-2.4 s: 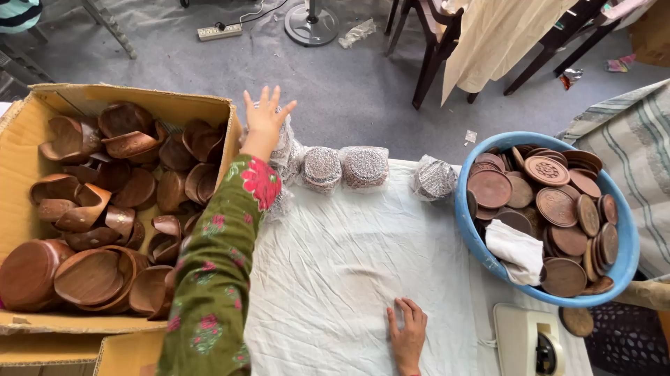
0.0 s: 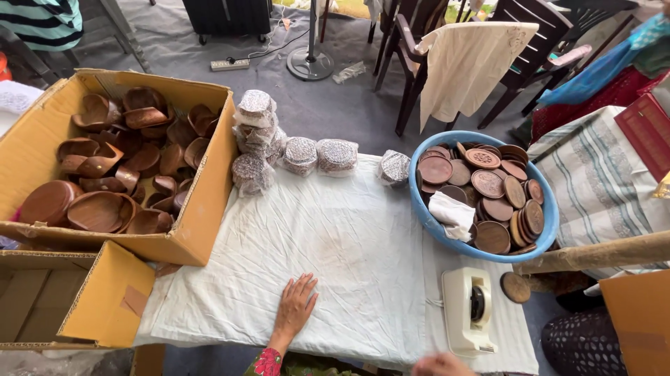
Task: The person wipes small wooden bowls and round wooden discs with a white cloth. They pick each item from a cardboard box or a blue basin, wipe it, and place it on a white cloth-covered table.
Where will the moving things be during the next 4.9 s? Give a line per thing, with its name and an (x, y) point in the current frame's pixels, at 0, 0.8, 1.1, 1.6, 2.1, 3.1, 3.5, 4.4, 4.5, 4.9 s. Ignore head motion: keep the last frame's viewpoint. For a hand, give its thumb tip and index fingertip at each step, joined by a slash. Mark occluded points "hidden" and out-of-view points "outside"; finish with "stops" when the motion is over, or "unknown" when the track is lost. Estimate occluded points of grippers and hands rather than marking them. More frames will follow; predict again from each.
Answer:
white wiping cloth: (452, 215) (428, 211) (334, 292) (307, 283) (311, 278) (318, 291) (328, 300) (302, 289) (292, 266) (333, 295)
left hand: (316, 295)/(315, 278) (317, 297)/(317, 278) (313, 278)/(318, 272) (311, 274)/(305, 255) (295, 253)/(301, 247) (321, 275)/(317, 259) (309, 286)/(299, 280) (303, 284)/(293, 276) (300, 275)/(291, 266) (325, 323)/(328, 303)

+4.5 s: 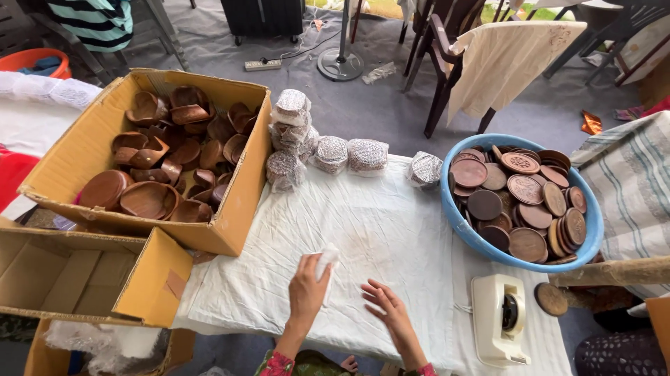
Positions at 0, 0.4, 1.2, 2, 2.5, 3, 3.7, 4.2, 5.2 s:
white wiping cloth: (327, 261) (364, 293) (348, 284) (346, 293) (344, 294) (362, 296) (381, 283) (336, 283) (390, 268)
round notched wooden bowl: (105, 191) (105, 191) (105, 191) (105, 191) (129, 196) (186, 162) (316, 233) (348, 254) (350, 260)
glossy wooden bowl: (150, 154) (150, 154) (150, 154) (184, 137) (190, 145) stops
left hand: (334, 270)/(325, 261) (357, 319)/(360, 300) (171, 185)/(139, 163) (187, 133)/(178, 110) (154, 196)/(128, 183) (182, 159)/(178, 156) (314, 228)/(326, 215) (336, 237)/(348, 245) (335, 234)/(346, 241)
right hand: (381, 290)/(370, 282) (372, 288)/(364, 288) (357, 274)/(359, 272) (355, 286)/(358, 285) (353, 287)/(356, 285) (370, 289)/(371, 287) (402, 280)/(395, 274) (342, 282)/(344, 272) (390, 258)/(385, 253)

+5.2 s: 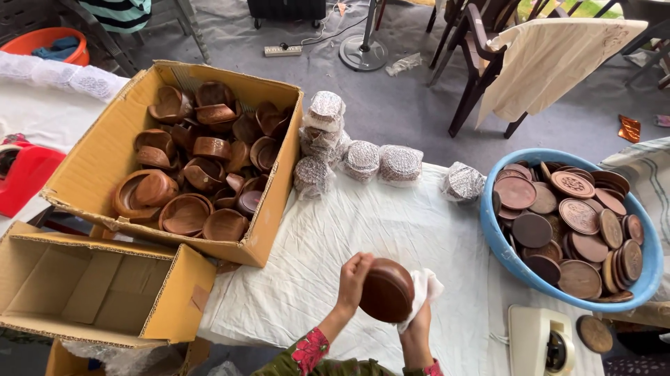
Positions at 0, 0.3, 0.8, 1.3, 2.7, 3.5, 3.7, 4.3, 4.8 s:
white wiping cloth: (421, 292) (407, 292) (409, 295) (405, 293) (412, 296) (411, 299) (412, 300) (394, 308) (394, 309)
round notched wooden bowl: (385, 290) (384, 302) (380, 303) (384, 294) (390, 302) (383, 294) (385, 298) (383, 278) (372, 279)
left hand: (366, 255)/(376, 262) (400, 291)/(396, 279) (391, 275)/(388, 247) (395, 285)/(383, 259) (391, 334)/(393, 272) (386, 325)/(378, 257) (381, 330)/(389, 264) (378, 315)/(372, 244) (370, 282)/(370, 251)
right hand: (421, 281)/(415, 275) (409, 281)/(399, 280) (418, 288)/(408, 283) (408, 283)/(397, 282) (412, 285)/(396, 281) (405, 288)/(395, 281) (411, 289)/(397, 284) (391, 308)/(393, 297) (396, 299)/(393, 289)

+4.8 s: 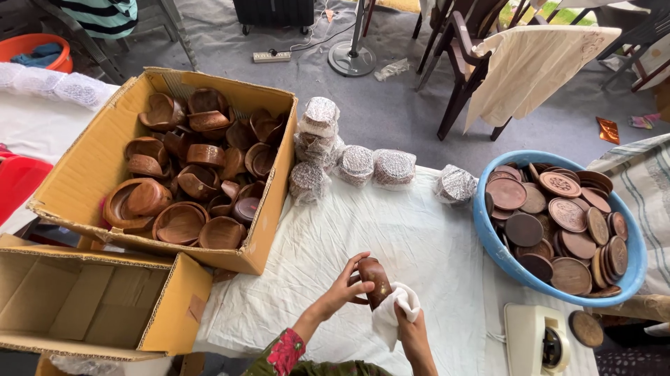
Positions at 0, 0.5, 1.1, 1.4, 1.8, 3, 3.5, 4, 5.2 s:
white wiping cloth: (395, 312) (396, 305) (403, 305) (397, 312) (395, 306) (400, 304) (404, 308) (377, 291) (368, 275)
round notched wooden bowl: (373, 283) (377, 302) (381, 281) (375, 286) (372, 308) (374, 311) (382, 313) (377, 273) (383, 270)
left hand: (372, 286)/(369, 255) (386, 332)/(386, 280) (381, 309)/(365, 256) (379, 320)/(362, 252) (371, 340)/(385, 277) (369, 347)/(389, 297) (387, 343)/(389, 279) (376, 300)/(359, 256) (382, 300)/(362, 253)
right hand: (396, 302)/(393, 292) (401, 299)/(395, 291) (403, 298)/(394, 292) (397, 304)/(389, 301) (403, 296)/(394, 291) (400, 298)/(393, 291) (406, 294)/(401, 288) (372, 297)/(382, 271) (374, 282)/(367, 270)

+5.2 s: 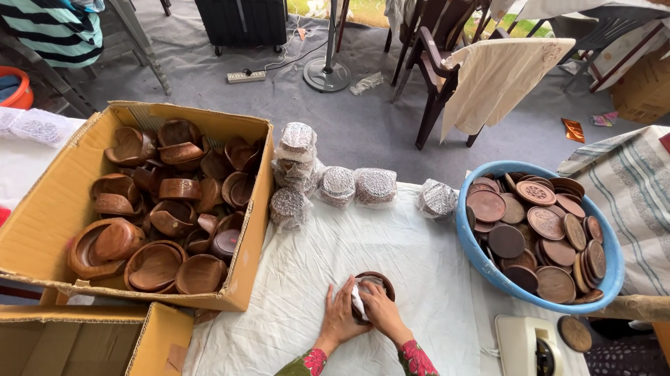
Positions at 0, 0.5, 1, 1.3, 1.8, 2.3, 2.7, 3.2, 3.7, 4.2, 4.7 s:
right hand: (366, 306)/(358, 294) (376, 297)/(373, 288) (366, 297)/(364, 298) (365, 289)/(361, 283) (377, 301)/(376, 300) (365, 290)/(362, 281) (359, 293)/(368, 286) (370, 296)/(361, 293) (371, 298)/(362, 297) (362, 288)/(369, 286) (371, 299)/(366, 297)

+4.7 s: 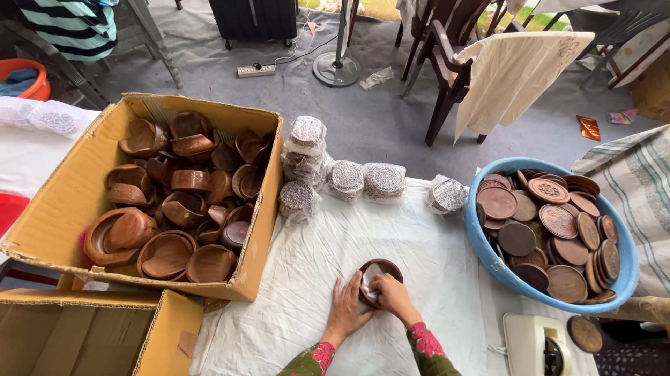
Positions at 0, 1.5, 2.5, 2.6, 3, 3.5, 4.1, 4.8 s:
white wiping cloth: (372, 280) (371, 289) (386, 336) (371, 330) (338, 326) stops
round brown wooden disc: (565, 283) (565, 283) (565, 283) (565, 283) (565, 283) (565, 283) (547, 261) (554, 270)
left hand: (380, 313)/(358, 272) (378, 315)/(364, 275) (377, 321)/(374, 316) (363, 318)/(363, 313) (329, 310)/(334, 303) (334, 313)/(337, 303) stops
right hand: (378, 292)/(373, 290) (376, 290)/(376, 289) (395, 320)/(381, 320) (396, 316)/(380, 319) (438, 313)/(432, 307) (519, 269)/(537, 258) (523, 262)/(530, 253) (542, 271)/(564, 261)

